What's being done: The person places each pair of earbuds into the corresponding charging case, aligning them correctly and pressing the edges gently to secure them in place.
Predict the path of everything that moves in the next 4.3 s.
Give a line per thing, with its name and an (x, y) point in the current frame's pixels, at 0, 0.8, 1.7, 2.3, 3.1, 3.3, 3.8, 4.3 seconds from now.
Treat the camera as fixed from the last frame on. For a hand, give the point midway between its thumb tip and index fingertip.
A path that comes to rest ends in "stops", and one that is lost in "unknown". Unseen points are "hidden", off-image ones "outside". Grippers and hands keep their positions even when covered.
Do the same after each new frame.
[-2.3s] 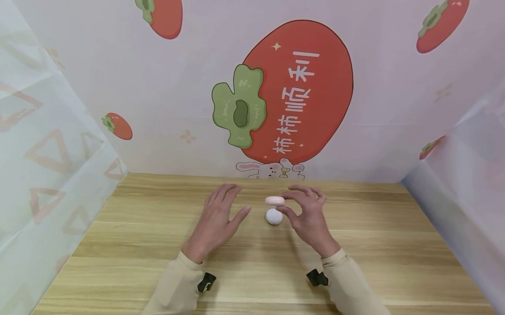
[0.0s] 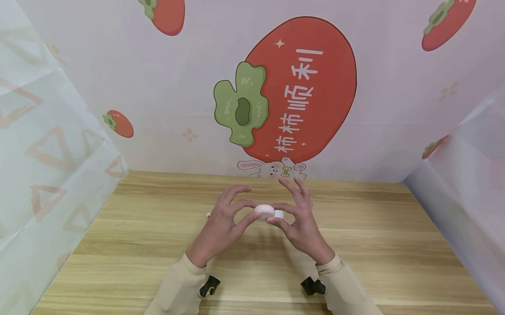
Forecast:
pink earbud charging case: (264, 211) (262, 213) (274, 204) (277, 204) (278, 205) (277, 205) (277, 205) (274, 208)
pink earbud: (208, 214) (208, 214) (208, 214) (208, 214) (211, 216) (212, 216) (217, 211) (233, 207)
left hand: (259, 214) (255, 212) (220, 197) (207, 211) (209, 217) (209, 218) (213, 213) (229, 210)
right hand: (268, 217) (266, 220) (278, 212) (282, 211) (283, 212) (283, 211) (283, 210) (280, 214)

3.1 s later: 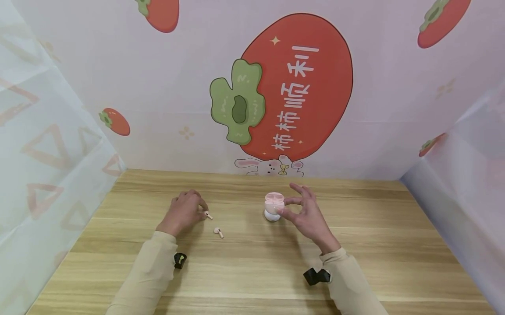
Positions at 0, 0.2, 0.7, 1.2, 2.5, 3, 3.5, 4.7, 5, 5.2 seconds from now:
pink earbud charging case: (275, 203) (274, 203) (274, 203) (271, 206) (265, 210) stops
pink earbud: (208, 214) (209, 214) (212, 209) (228, 205) (255, 203) (259, 208) hidden (257, 210) (255, 201) (251, 200)
left hand: (206, 215) (206, 216) (210, 211) (226, 208) (252, 204) (257, 206) (257, 208) (257, 212) (254, 206) (250, 205)
right hand: (280, 210) (280, 209) (279, 208) (277, 212) (271, 217) stops

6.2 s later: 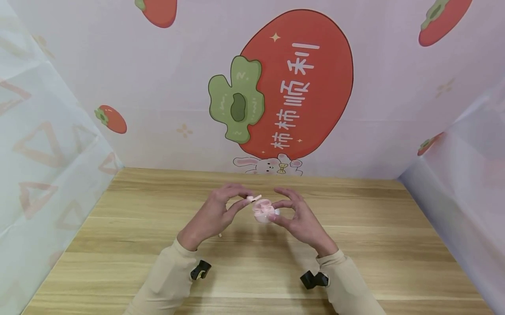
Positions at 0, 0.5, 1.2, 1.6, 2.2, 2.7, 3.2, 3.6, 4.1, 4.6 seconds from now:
pink earbud: (253, 198) (251, 198) (252, 198) (253, 198) (252, 200) (256, 203) (259, 204) (261, 204) stops

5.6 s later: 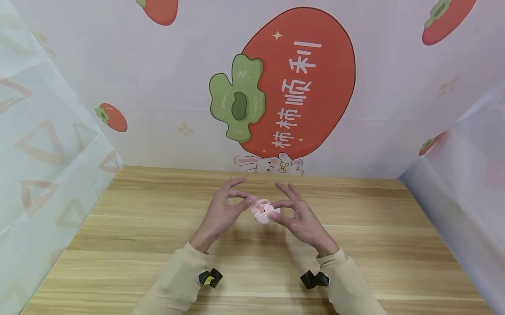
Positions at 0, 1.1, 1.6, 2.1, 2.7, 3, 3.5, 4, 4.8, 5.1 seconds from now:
pink earbud: hidden (218, 230) (221, 225) (230, 212) (242, 207) (250, 207) (256, 208) (259, 210) stops
left hand: (254, 201) (216, 232) (219, 228) (228, 215) (239, 211) (247, 210) (253, 210) (257, 213) (256, 208) (253, 204)

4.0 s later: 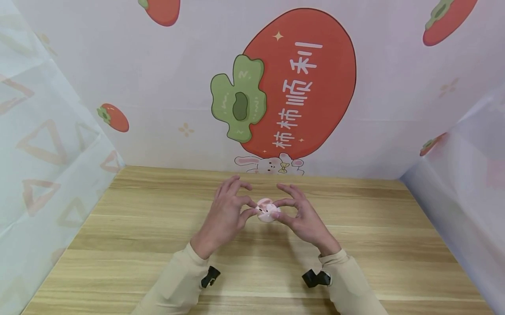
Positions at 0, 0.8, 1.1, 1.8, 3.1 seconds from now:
pink earbud charging case: (267, 211) (267, 211) (266, 210) (266, 211) (279, 206)
left hand: (258, 213) (257, 208) (253, 204) (258, 210) (228, 196)
right hand: (271, 214) (271, 213) (271, 213) (270, 214) (285, 203)

